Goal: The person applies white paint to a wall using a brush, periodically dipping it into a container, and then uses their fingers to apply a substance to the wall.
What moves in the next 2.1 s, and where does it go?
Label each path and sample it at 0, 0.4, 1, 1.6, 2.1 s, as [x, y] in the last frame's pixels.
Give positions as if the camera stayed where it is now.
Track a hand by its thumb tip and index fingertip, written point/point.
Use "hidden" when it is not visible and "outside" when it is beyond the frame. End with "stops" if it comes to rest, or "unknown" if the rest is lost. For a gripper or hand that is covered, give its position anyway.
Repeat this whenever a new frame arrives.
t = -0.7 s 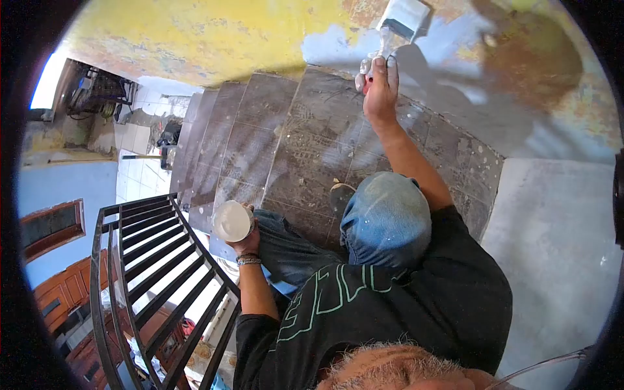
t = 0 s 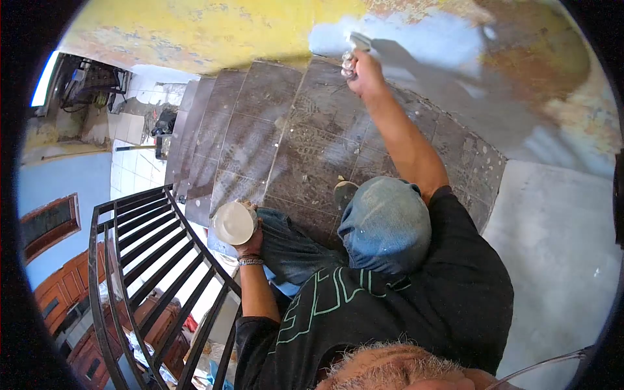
paintbrush with red-tipped handle: [357, 47] [344, 71] [354, 60] [365, 30] [416, 7]
left hand: [250, 218]/[241, 202] [231, 219]/[237, 201] [228, 222]/[237, 202] [247, 220]/[240, 203] [227, 221]/[239, 200]
right hand: [355, 51]/[351, 56] [343, 76]/[340, 81] [349, 74]/[346, 80] [358, 55]/[351, 60] [413, 15]/[406, 19]

